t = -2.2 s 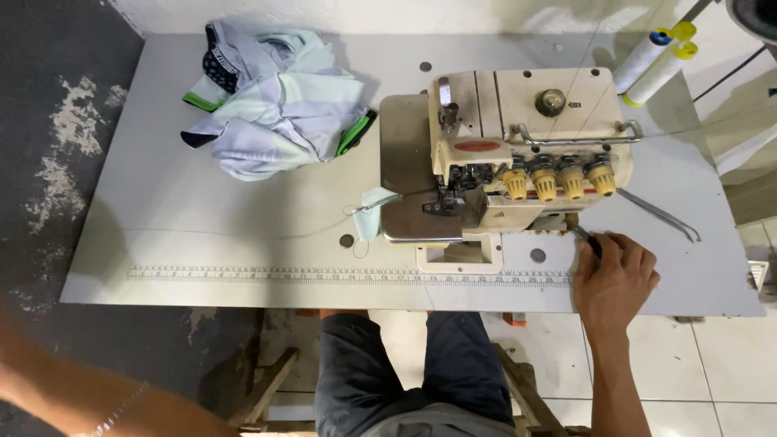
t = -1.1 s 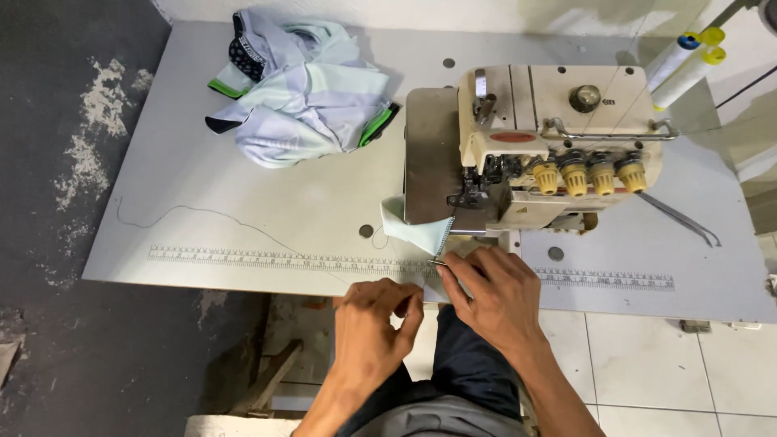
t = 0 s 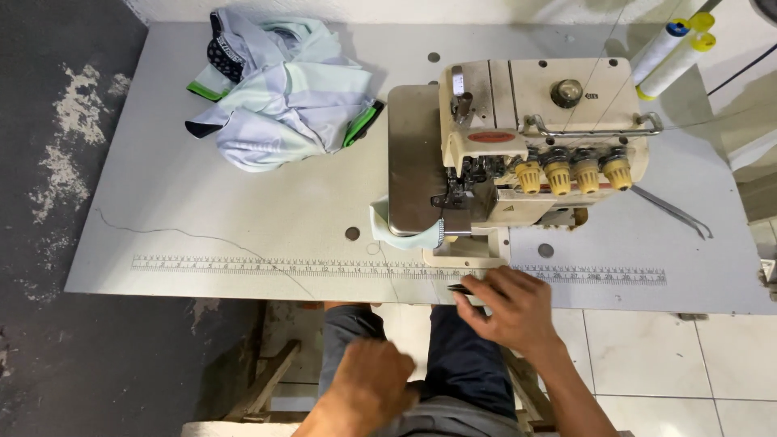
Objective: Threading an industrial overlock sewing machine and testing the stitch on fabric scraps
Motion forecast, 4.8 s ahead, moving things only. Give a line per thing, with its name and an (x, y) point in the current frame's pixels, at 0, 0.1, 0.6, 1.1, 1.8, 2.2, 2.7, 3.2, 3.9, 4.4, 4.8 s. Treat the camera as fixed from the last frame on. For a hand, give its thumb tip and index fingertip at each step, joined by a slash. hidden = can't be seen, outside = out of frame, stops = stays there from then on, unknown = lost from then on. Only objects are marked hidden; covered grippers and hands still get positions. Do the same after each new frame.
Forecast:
black thread snips: (464, 289) (485, 283) (489, 236) (442, 216) (480, 263) (505, 308) (514, 289) (527, 285) (603, 238) (618, 248) (618, 248)
small mint fabric scrap: (403, 234) (403, 234) (403, 235) (427, 254) (428, 282) (437, 337) (444, 300) (422, 291) (439, 269) (449, 276) (441, 266)
left hand: (419, 396)/(407, 377) (428, 322)/(423, 306) (410, 235)/(421, 226) (405, 239)/(419, 236) (407, 262)/(423, 266) (444, 290)/(450, 293) (429, 274)/(434, 297) (415, 279)/(418, 277) (410, 257)/(430, 252) (425, 264)/(439, 270) (459, 248)/(454, 232)
right hand: (455, 288)/(464, 283) (471, 283)/(481, 276) (479, 233)/(486, 228) (438, 220)/(444, 218) (449, 256)/(449, 243) (460, 297)/(460, 307) (469, 278)/(475, 296) (490, 283)/(491, 265) (599, 242)/(607, 227) (582, 256)/(585, 249) (477, 233)/(469, 230)

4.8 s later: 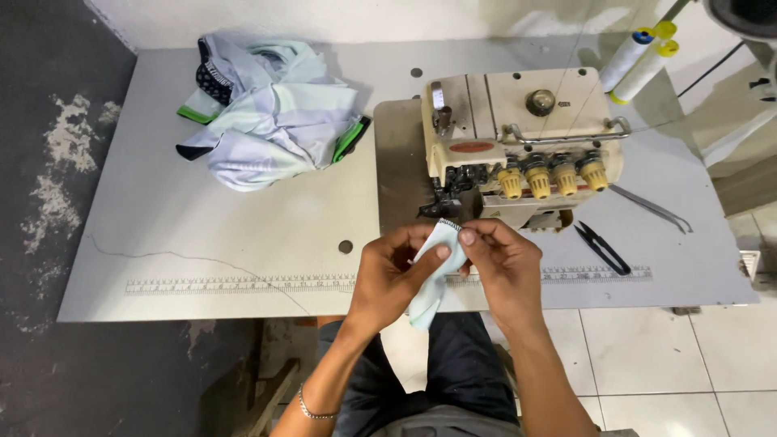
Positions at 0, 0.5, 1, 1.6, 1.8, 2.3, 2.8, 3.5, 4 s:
small mint fabric scrap: (435, 269) (329, 252) (329, 256) (330, 255) (329, 250) (320, 191) (320, 191) (314, 194) (314, 194)
left hand: (450, 250)/(445, 236) (320, 210)/(316, 211) (322, 215)/(314, 214) (321, 215)/(314, 214) (321, 212)/(315, 210) (315, 196)/(302, 165) (322, 202)/(309, 182) stops
right hand: (467, 235)/(459, 233) (491, 203)/(513, 205) (501, 188)/(510, 194) (503, 196)/(518, 187) (503, 199)/(518, 183) (495, 205)/(548, 187) (496, 168)/(518, 166) (485, 205)/(480, 188) (464, 266)/(468, 262)

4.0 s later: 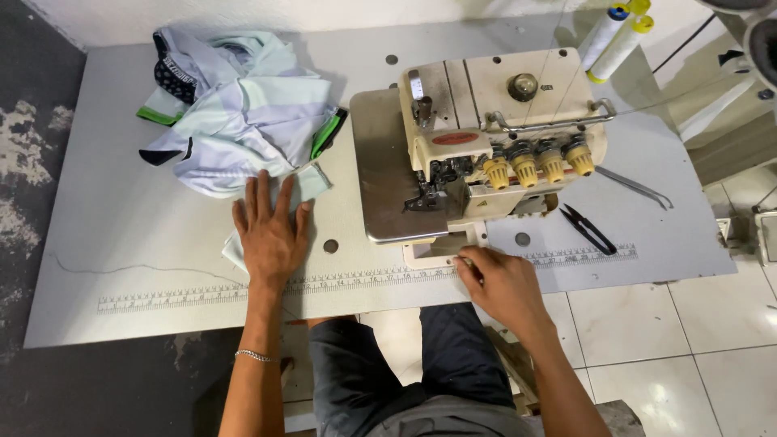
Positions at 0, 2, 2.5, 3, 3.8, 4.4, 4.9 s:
long mint and green fabric strip: hidden hidden hidden (227, 413) (358, 266) (316, 217) (286, 212)
right hand: (456, 262)/(459, 258) (535, 243)/(533, 255) (527, 250)/(527, 256) (412, 353)/(408, 300) (455, 306)/(446, 276) (452, 280)/(447, 272) (440, 311)/(441, 309)

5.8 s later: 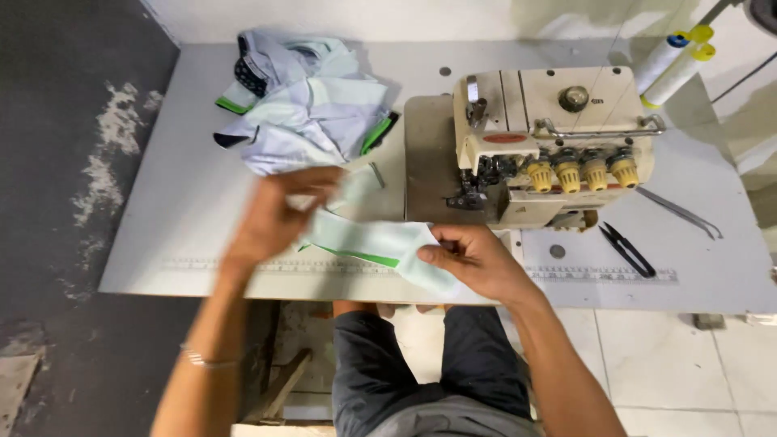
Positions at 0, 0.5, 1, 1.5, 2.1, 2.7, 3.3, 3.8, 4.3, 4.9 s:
long mint and green fabric strip: (376, 246) (453, 274) (401, 269) (354, 221) (356, 199) (361, 219) (352, 214) (375, 193) (412, 204) (402, 202)
left hand: (324, 193)/(337, 181) (453, 262)/(450, 266) (325, 278)/(308, 267) (211, 212)/(209, 188) (183, 175)/(193, 154) (226, 189)/(214, 157) (203, 179)/(194, 170) (260, 152)/(243, 126) (484, 289)/(475, 224) (484, 277)/(467, 210)
right hand: (414, 258)/(416, 262) (483, 275)/(484, 270) (497, 266)/(491, 267) (481, 254)/(474, 258) (503, 237)/(510, 214) (516, 236)/(532, 210) (504, 232)/(511, 215) (491, 232)/(504, 214) (492, 233)/(506, 208) (466, 262)/(472, 226)

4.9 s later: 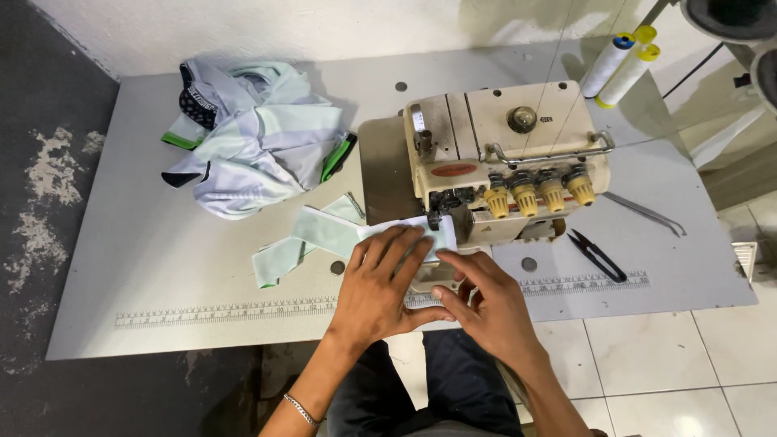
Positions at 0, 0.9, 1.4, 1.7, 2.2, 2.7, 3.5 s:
long mint and green fabric strip: (364, 237) (364, 230) (352, 228) (348, 221) (312, 219) (311, 225) (347, 224)
left hand: (456, 310)/(431, 241) (443, 315)/(430, 241) (441, 310)/(429, 230) (438, 306)/(427, 223) (432, 262)/(401, 174) (445, 261)/(371, 178) (350, 180)/(334, 175)
right hand: (438, 291)/(440, 254) (440, 277)/(441, 250) (438, 265)/(444, 236) (432, 263)/(445, 227) (465, 276)/(469, 249) (571, 255)/(605, 244) (581, 255)/(594, 246)

